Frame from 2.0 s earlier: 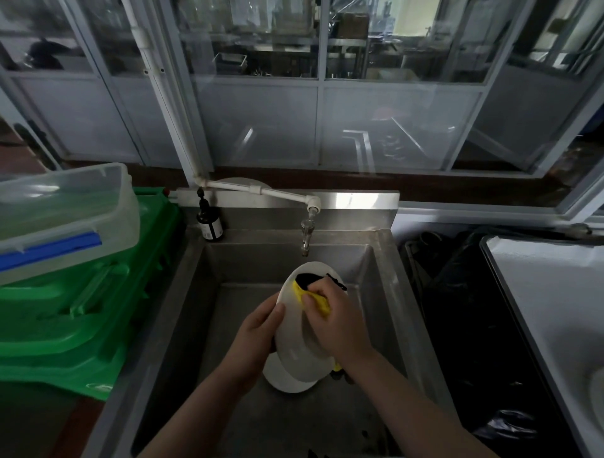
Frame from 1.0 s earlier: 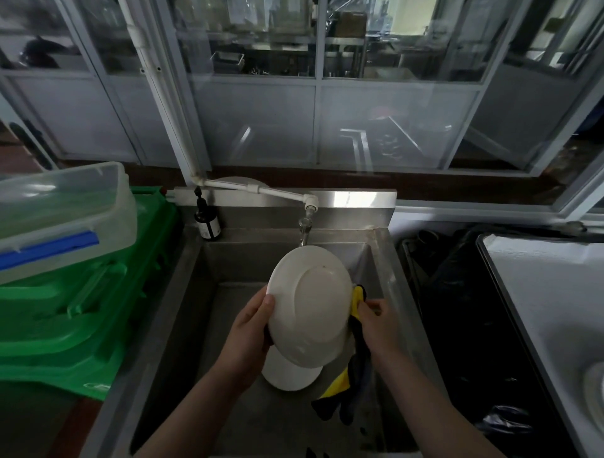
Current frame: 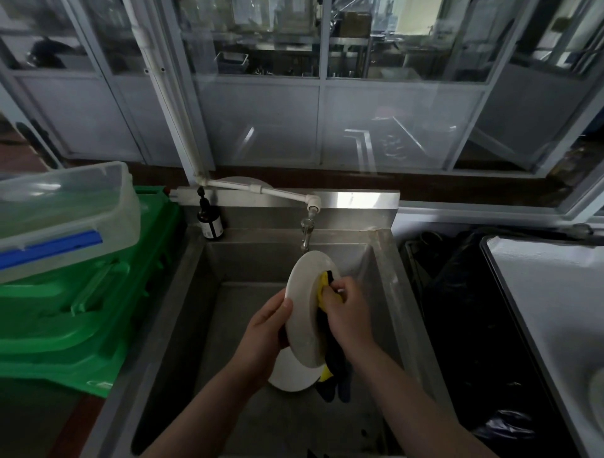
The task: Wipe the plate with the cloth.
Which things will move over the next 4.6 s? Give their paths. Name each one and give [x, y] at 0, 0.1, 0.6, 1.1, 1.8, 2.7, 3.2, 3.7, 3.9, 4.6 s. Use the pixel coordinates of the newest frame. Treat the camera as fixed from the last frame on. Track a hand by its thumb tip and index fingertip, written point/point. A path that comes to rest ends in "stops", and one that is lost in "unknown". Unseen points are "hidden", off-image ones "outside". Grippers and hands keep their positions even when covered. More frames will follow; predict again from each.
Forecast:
white round plate: [311, 309] [309, 307] [311, 304] [311, 300] [310, 303] [305, 297] [299, 298] [296, 291] [293, 290] [292, 297]
yellow and black cloth: [331, 335] [327, 335] [308, 295] [302, 307] [347, 305] [334, 323] [305, 327] [285, 324] [294, 322] [328, 322]
left hand: [290, 299]/[304, 288] [290, 299]/[303, 288] [287, 297]/[302, 285] [281, 295]/[295, 286] [270, 293]/[284, 280] [273, 294]/[286, 280] [271, 296]/[287, 284] [262, 296]/[274, 283] [256, 294]/[270, 281] [252, 296]/[264, 281]
right hand: [324, 282]/[327, 284] [320, 283]/[322, 286] [299, 290]/[302, 293] [291, 312]/[296, 315] [342, 297]/[346, 301] [326, 298]/[330, 305] [297, 305]/[299, 309] [270, 337]/[276, 336] [284, 322]/[289, 323] [322, 315]/[328, 320]

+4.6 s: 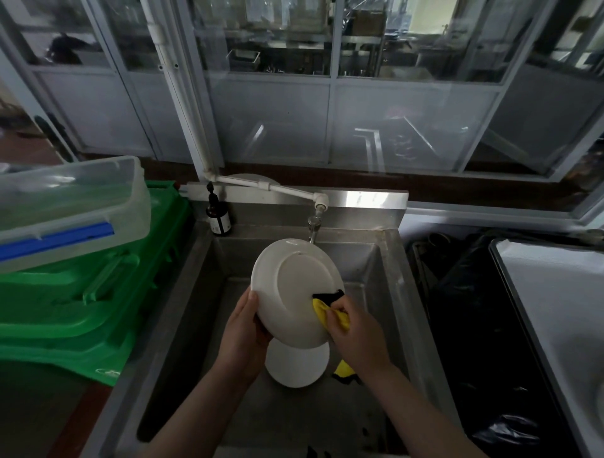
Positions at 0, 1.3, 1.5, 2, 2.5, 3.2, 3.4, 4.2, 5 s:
white round plate: [297, 293] [296, 290] [300, 290] [294, 288] [297, 294] [312, 297] [324, 296] [348, 311] [360, 319]
yellow and black cloth: [332, 319] [311, 322] [295, 316] [323, 323] [340, 341] [315, 342] [325, 338] [433, 371] [436, 378]
left hand: [258, 290]/[269, 276] [263, 291]/[273, 275] [264, 293]/[279, 280] [255, 289]/[262, 274] [264, 295]/[271, 282] [283, 304]/[290, 293] [293, 304]/[299, 293] [298, 297]/[312, 294] [311, 301]/[324, 300]
right hand: [326, 311]/[332, 317] [302, 314]/[305, 311] [283, 318]/[284, 315] [313, 327]/[315, 323] [337, 316]/[339, 323] [302, 334]/[308, 335] [309, 340]/[315, 337] [432, 333]/[438, 324] [437, 341]/[441, 319]

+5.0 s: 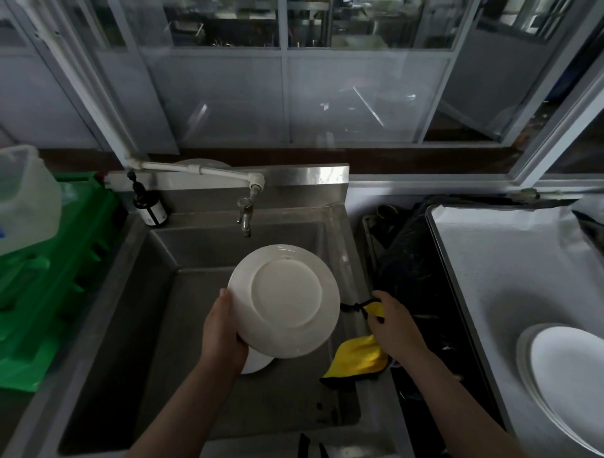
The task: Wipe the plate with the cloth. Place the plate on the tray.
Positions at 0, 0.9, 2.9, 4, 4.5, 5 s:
white round plate: [284, 300] [273, 294] [402, 438] [584, 406] [559, 387] [560, 385]
yellow and black cloth: [363, 349] [373, 341] stops
left hand: [229, 289]/[245, 285] [214, 286]/[229, 279] [406, 448]/[379, 392] [599, 371]/[588, 363] [546, 348]/[546, 343] [552, 350]/[546, 340]
right hand: [368, 312]/[374, 290] [322, 272]/[311, 276] [500, 447]/[473, 443] outside outside outside

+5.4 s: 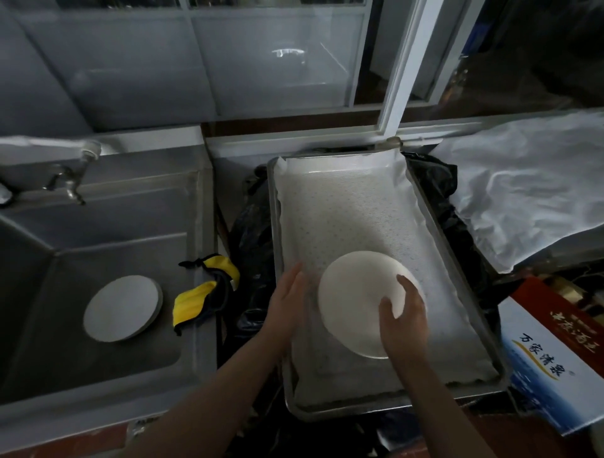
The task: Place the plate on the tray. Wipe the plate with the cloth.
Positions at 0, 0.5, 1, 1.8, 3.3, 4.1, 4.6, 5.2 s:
white round plate: [121, 308] [121, 308] [121, 308] [121, 308] [120, 335] [91, 311] [64, 285] [72, 311]
left hand: [304, 270]/[313, 262] [173, 296]/[181, 284] [66, 318]/[80, 308] [83, 317]/[81, 313] [82, 336]/[79, 341] [45, 332]/[40, 335] [8, 313]/[2, 311] [16, 330]/[12, 330]
right hand: [386, 297]/[397, 277] [237, 304]/[239, 285] [140, 330]/[137, 313] [149, 303]/[146, 299] [159, 313]/[156, 316] [146, 289]/[136, 291] [128, 266]/[113, 269] [129, 291]/[121, 296]

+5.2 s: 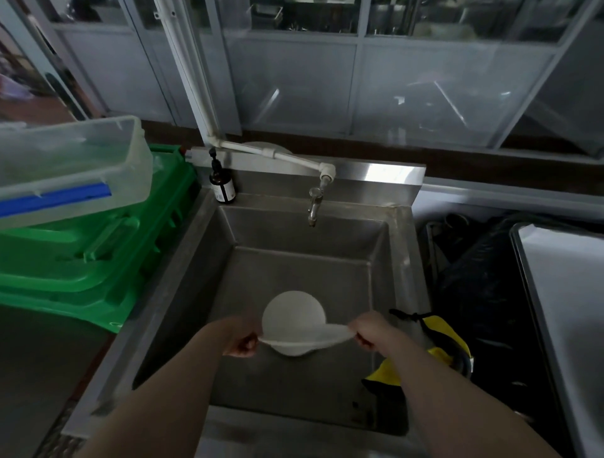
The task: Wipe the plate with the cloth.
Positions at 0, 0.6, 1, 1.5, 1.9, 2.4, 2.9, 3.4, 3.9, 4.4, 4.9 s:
yellow and black cloth: [429, 356] [429, 356] [429, 356] [429, 356] [429, 356] [429, 359] [384, 340] [381, 329] [367, 323] [363, 317] [335, 273]
white round plate: [307, 336] [333, 349] [341, 344] [308, 342] [297, 338] [296, 331] [309, 328] [321, 318] [310, 310] [302, 311] [319, 354]
left hand: [256, 337]/[259, 339] [286, 332]/[290, 330] [294, 335]/[301, 318] [275, 343]/[274, 328] [264, 340]/[260, 325] [266, 336]/[260, 317] [278, 335]/[275, 314] [283, 326]/[280, 301] [268, 323]/[270, 293] [260, 327]/[261, 294] [271, 351]/[281, 312]
right hand: [353, 330]/[352, 335] [383, 323]/[377, 329] [393, 328]/[385, 335] [394, 353]/[391, 336] [398, 378]/[386, 340] [403, 368]/[385, 349] [393, 347]/[380, 318] [366, 327]/[379, 308] [350, 329]/[365, 294] [356, 295]/[364, 264] [330, 286]/[329, 251]

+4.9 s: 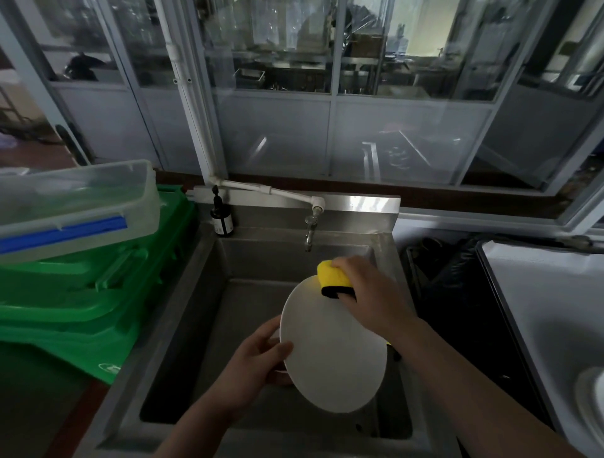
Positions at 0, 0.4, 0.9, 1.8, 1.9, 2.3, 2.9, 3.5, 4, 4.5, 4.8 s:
yellow and black cloth: [338, 281] [348, 290] [359, 332] [350, 339] [350, 334] [336, 298] [336, 300] [340, 355] [330, 363] [323, 340] [328, 328]
white round plate: [333, 344] [328, 337] [308, 318] [304, 315] [305, 317] [326, 345] [322, 339] [291, 311] [291, 309] [301, 319] [310, 334]
left hand: [292, 346]/[296, 315] [289, 343]/[290, 310] [275, 333]/[271, 305] [271, 331]/[270, 305] [271, 332]/[272, 306] [285, 349]/[288, 322] [286, 348]/[286, 317] [268, 330]/[259, 301] [263, 331]/[260, 302] [274, 339]/[271, 307] [279, 347]/[280, 317]
right hand: [335, 291]/[332, 261] [344, 294]/[343, 269] [347, 316]/[348, 295] [338, 332]/[338, 306] [338, 328]/[337, 304] [337, 307]/[333, 280] [330, 303]/[332, 276] [326, 339]/[323, 317] [318, 354]/[311, 329] [310, 321]/[310, 299] [316, 300]/[319, 281]

